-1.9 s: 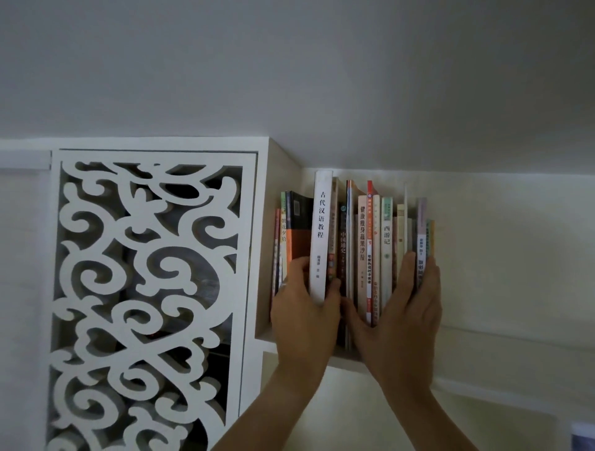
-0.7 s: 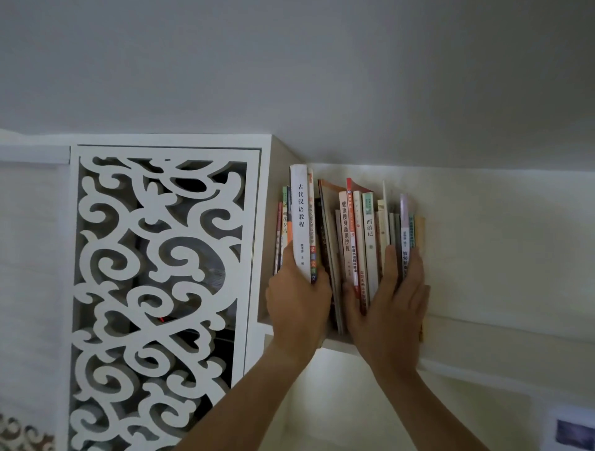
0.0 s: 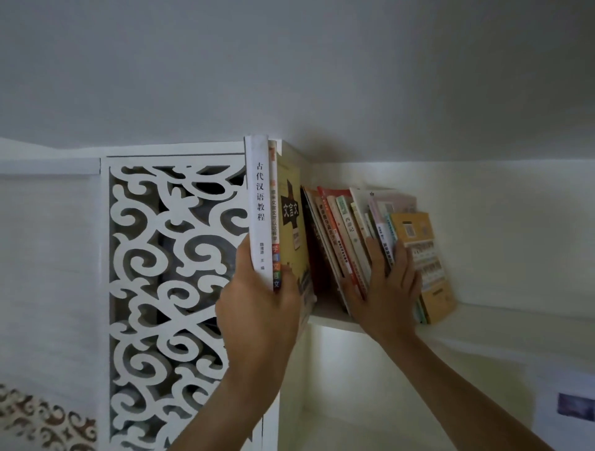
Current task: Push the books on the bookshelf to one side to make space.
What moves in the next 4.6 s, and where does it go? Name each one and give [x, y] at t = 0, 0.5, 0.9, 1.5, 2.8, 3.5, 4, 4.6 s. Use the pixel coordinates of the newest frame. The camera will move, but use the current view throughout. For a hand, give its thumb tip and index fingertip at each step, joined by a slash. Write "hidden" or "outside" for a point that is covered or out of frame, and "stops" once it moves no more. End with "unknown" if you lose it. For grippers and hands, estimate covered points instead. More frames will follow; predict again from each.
thick white textbook and yellow book pair: [274, 232] [252, 231] [255, 232] [270, 234] [304, 231] [306, 225] [296, 213] [295, 216]
green, orange and brown book bunch: hidden hidden [304, 210] [302, 213] [349, 221] [337, 222] [326, 228] [332, 253]
peach salad cookbook: [335, 242] [311, 212] [311, 212] [311, 212] [363, 198] [350, 201] [339, 202] [355, 254]
lavender and cream book bunch: [381, 237] [385, 263] [385, 263] [385, 263] [420, 261] [413, 262] [405, 263] [406, 262]
tall red-spined book: [342, 242] [340, 245] [340, 245] [340, 245] [372, 201] [356, 202] [345, 201] [359, 252]
white and green novel: [355, 240] [360, 256] [360, 256] [360, 256] [390, 230] [380, 236] [366, 215] [377, 257]
left hand: [283, 265]/[265, 242] [260, 264]/[242, 237] [264, 271]/[245, 241] [283, 267]/[262, 238] [319, 262]/[301, 240] [314, 249]/[290, 221] [319, 253]/[313, 235] [339, 278]/[311, 239]
right hand: [344, 277]/[377, 240] [291, 266]/[301, 233] [292, 279]/[289, 243] [289, 280]/[283, 242] [333, 247]/[342, 223] [328, 252]/[333, 234] [322, 258]/[322, 230] [414, 333]/[424, 276]

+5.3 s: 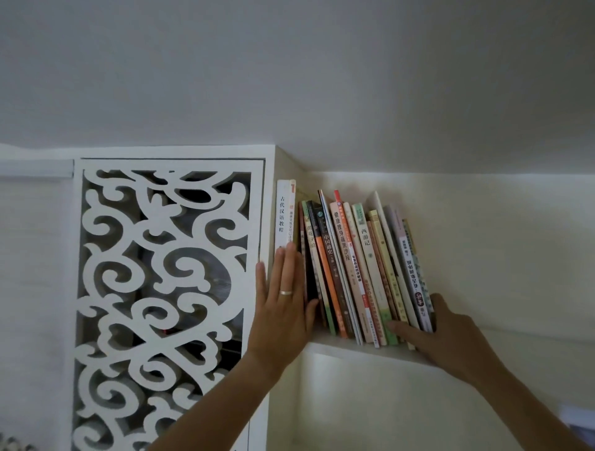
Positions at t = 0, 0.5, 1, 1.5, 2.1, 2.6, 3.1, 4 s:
thick white textbook and yellow book pair: [284, 228] [285, 236] [285, 227] [288, 230] [290, 251] [287, 253] [280, 256] [280, 256]
left hand: [313, 296]/[300, 258] [310, 308]/[299, 270] [294, 276]/[283, 247] [295, 280]/[282, 246] [294, 267]/[277, 234] [288, 262]/[276, 238] [332, 295]/[308, 260] [318, 284]/[299, 265]

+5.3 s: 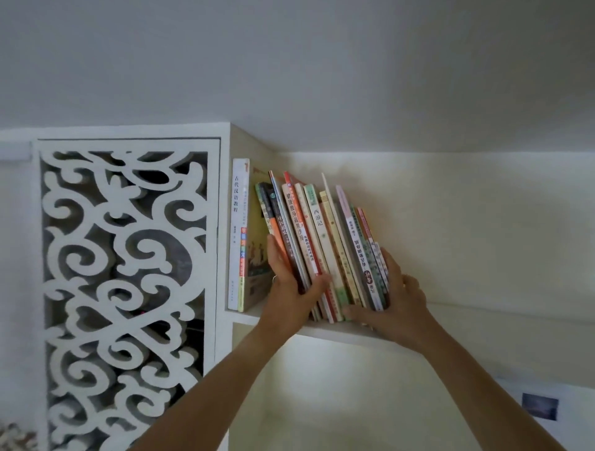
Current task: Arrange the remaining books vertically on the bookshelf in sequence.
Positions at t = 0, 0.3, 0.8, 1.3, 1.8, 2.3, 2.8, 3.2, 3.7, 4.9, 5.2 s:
green, orange and brown book bunch: [279, 237] [276, 228] [271, 221] [269, 228] [267, 227] [272, 227] [265, 234] [220, 236] [215, 224] [314, 221] [333, 233]
peach salad cookbook: [305, 249] [294, 242] [284, 233] [279, 229] [278, 231] [267, 238] stops
bunch of small thin books: [375, 251] [357, 246] [340, 231] [323, 225] [320, 224] [317, 227] [317, 227] [317, 227] [317, 227] [411, 229] [410, 228]
lavender and cream book bunch: [353, 249] [343, 244] [329, 241] [320, 237] [311, 237] [300, 238] [300, 238] [300, 238] [311, 237] [390, 231] [390, 232]
tall red-spined book: [311, 246] [300, 242] [287, 236] [281, 235] [277, 234] [268, 231] stops
white and green novel: [327, 249] [321, 243] [303, 243] [292, 236] [284, 235] [272, 237] stops
left hand: [327, 277]/[273, 232] [316, 272]/[269, 221] [294, 264]/[263, 228] [305, 270]/[279, 228] [293, 270]/[284, 234] [285, 269]/[270, 243] [282, 267]/[254, 241] [248, 269]/[201, 234] [244, 262]/[191, 225] [330, 244]/[295, 215] [349, 258]/[319, 233]
right hand: [340, 307]/[382, 245] [321, 308]/[370, 244] [316, 302]/[355, 242] [303, 306]/[373, 229] [298, 305]/[369, 230] [299, 305]/[370, 231] [292, 300]/[360, 229] [294, 301]/[358, 233] [318, 267]/[367, 236] [361, 264]/[425, 248] [358, 263]/[422, 248]

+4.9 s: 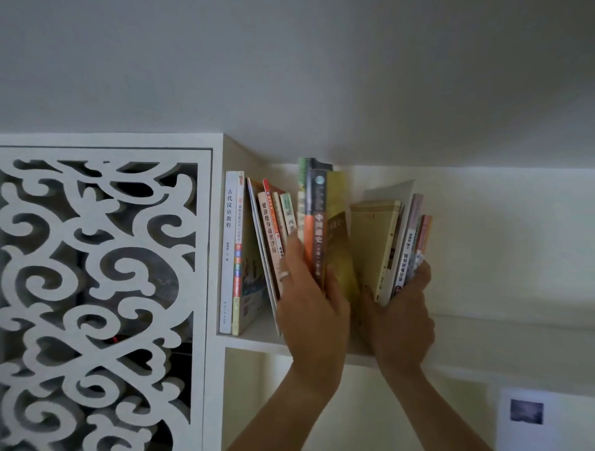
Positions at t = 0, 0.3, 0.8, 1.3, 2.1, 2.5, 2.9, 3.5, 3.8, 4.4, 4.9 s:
green, orange and brown book bunch: [317, 237] [333, 249] [337, 244] [314, 266] stops
peach salad cookbook: [273, 251] [273, 251] [273, 251] [273, 251] [273, 251] [273, 251] [273, 251] [273, 251] [273, 251] [273, 251] [271, 238]
bunch of small thin books: [421, 246] [417, 245] [399, 245] [362, 247] [365, 232] [367, 225] [359, 258] [357, 249] stops
thin pink book: hidden [300, 233] [300, 233] [315, 223] [362, 190] [366, 228] hidden hidden hidden hidden hidden
lavender and cream book bunch: [394, 246] [393, 247] [378, 245] [347, 254] [341, 260] stops
thin dark-covered magazine: [262, 251] [262, 251] [262, 251] [262, 251] [262, 251] [262, 251] [262, 251] [253, 226] [253, 216] [248, 252] [248, 252]
left hand: [333, 261]/[297, 231] [349, 274]/[318, 249] [347, 266]/[319, 241] [308, 232]/[294, 211] [362, 235]/[358, 227] [389, 242]/[345, 216] [289, 275]/[270, 256] [293, 281]/[266, 248] [267, 289]/[247, 246] [312, 289]/[268, 257] [288, 274]/[283, 256]
right hand: [360, 280]/[423, 262] [357, 279]/[420, 262] [355, 275]/[403, 255] [329, 290]/[379, 253] [374, 272]/[359, 276] [412, 273]/[400, 268] [331, 289]/[365, 253] [317, 310]/[368, 257] stops

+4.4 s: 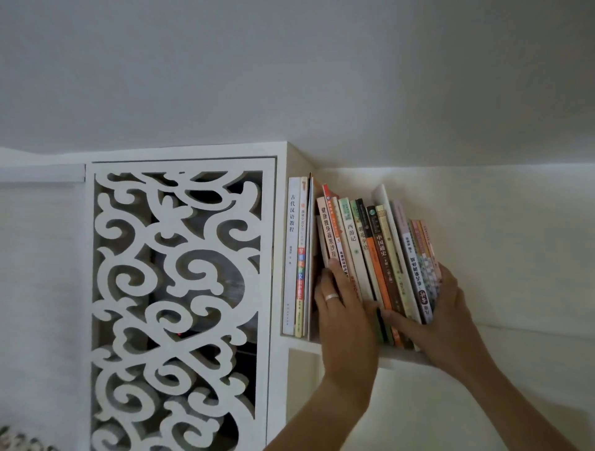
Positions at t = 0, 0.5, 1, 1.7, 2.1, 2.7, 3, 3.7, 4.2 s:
peach salad cookbook: [329, 237] [343, 243] [334, 249] [330, 254] [500, 304] outside [571, 275] [553, 269] [584, 280]
left hand: [375, 294]/[330, 261] [349, 279]/[345, 260] [351, 277]/[317, 249] [354, 288]/[307, 247] [445, 285]/[404, 260] [453, 274]/[411, 244] [484, 264]/[453, 239] [468, 271]/[444, 241] [468, 303]/[430, 261]
right hand: [382, 317]/[431, 261] [384, 314]/[433, 260] [383, 315]/[435, 261] [380, 311]/[434, 268] [473, 243]/[441, 261] outside [578, 269]/[546, 272] [490, 244]/[460, 249] [541, 288]/[530, 291]

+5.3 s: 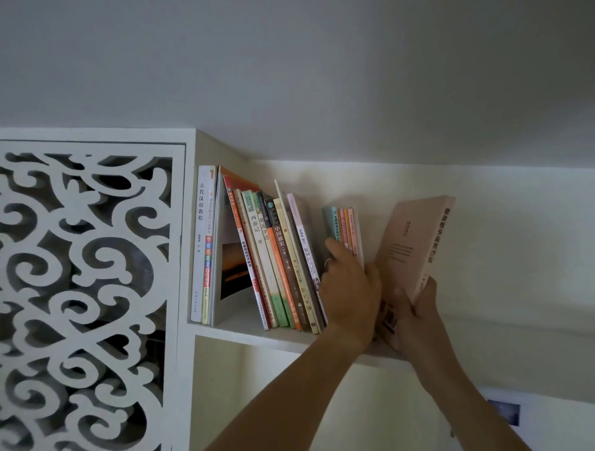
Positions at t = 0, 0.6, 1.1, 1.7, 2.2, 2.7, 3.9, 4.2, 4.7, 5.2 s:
green, orange and brown book bunch: [280, 261] [280, 261] [280, 261] [280, 261] [280, 261] [280, 261] [280, 261] [280, 261] [280, 261] [243, 255]
peach salad cookbook: [416, 260] [299, 204] [283, 238] [283, 238] [283, 238] [283, 238] [283, 238] [283, 238] [283, 238] [246, 245]
bunch of small thin books: [344, 234] [348, 202] [341, 218] [338, 261] [336, 265] [334, 260] [334, 260] [334, 260] [334, 260] [325, 260]
lavender and cream book bunch: [303, 260] [303, 260] [303, 260] [303, 260] [303, 260] [303, 260] [303, 260] [303, 260] [303, 260] [291, 256]
tall red-spined book: [245, 251] [245, 251] [245, 251] [245, 251] [245, 251] [237, 231] [230, 212] [230, 217] stops
white and green novel: [265, 259] [265, 259] [265, 259] [265, 259] [265, 259] [265, 259] [265, 259] [265, 259] [265, 259] [251, 256]
left hand: [362, 258]/[332, 239] [357, 239]/[318, 193] [362, 244]/[327, 222] [346, 272]/[315, 236] [320, 285]/[319, 247] [263, 268]/[252, 244] [260, 274]/[223, 241] [252, 276]/[217, 236] [237, 276]/[242, 244] [262, 281]/[254, 255]
right hand: [396, 284]/[408, 267] [374, 269]/[373, 252] [408, 272]/[392, 253] [343, 321]/[352, 260] [307, 308]/[335, 265] [291, 313]/[357, 276] [291, 315]/[354, 281] [287, 318]/[359, 266] [281, 322]/[352, 269] [280, 306]/[330, 259]

